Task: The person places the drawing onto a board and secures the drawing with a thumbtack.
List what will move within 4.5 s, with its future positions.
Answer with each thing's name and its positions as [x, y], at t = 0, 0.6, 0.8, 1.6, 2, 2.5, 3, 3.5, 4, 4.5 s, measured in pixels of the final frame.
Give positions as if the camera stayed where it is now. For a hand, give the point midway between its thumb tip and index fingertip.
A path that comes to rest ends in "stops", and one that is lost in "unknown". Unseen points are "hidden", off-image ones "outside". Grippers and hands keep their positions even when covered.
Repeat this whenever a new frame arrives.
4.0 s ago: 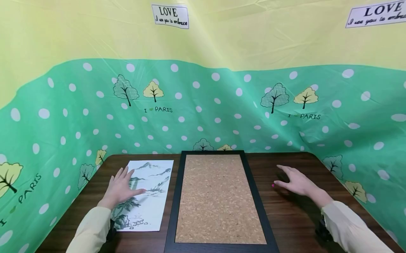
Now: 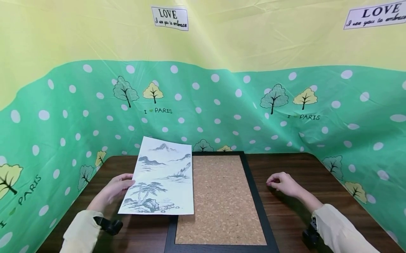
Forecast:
ink landscape drawing on white paper: [161, 176] [186, 181] [195, 185] [216, 196] stops
red thumbtack: [268, 184] [264, 184] [264, 184] [264, 186] [265, 187] [266, 187] [267, 182] [261, 178] [244, 166] [227, 163]
left hand: [140, 181] [164, 184] [173, 186] [194, 195] [196, 196] [195, 197] [187, 190] [183, 192] stops
right hand: [275, 185] [271, 185] [271, 185] [271, 187] [271, 188] [272, 188] [273, 183] [267, 178] [250, 167] [233, 163]

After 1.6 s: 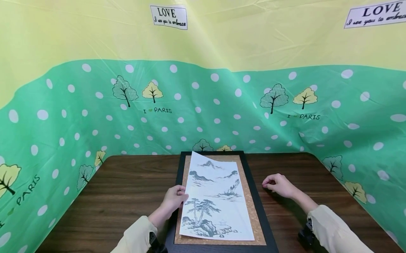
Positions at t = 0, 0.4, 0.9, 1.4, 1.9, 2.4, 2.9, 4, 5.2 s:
red thumbtack: [264, 186] [264, 186] [265, 187] [266, 182] [260, 177] [244, 166] [227, 163] [212, 165] [211, 165]
left hand: [193, 195] [195, 196] [194, 197] [187, 190] [182, 192] stops
right hand: [271, 187] [271, 188] [272, 188] [273, 183] [267, 178] [250, 167] [233, 163] [219, 166] [234, 163]

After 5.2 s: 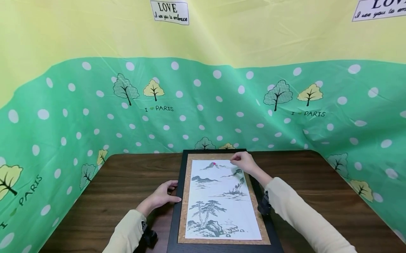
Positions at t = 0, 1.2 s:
right hand: [237, 161] [276, 180]

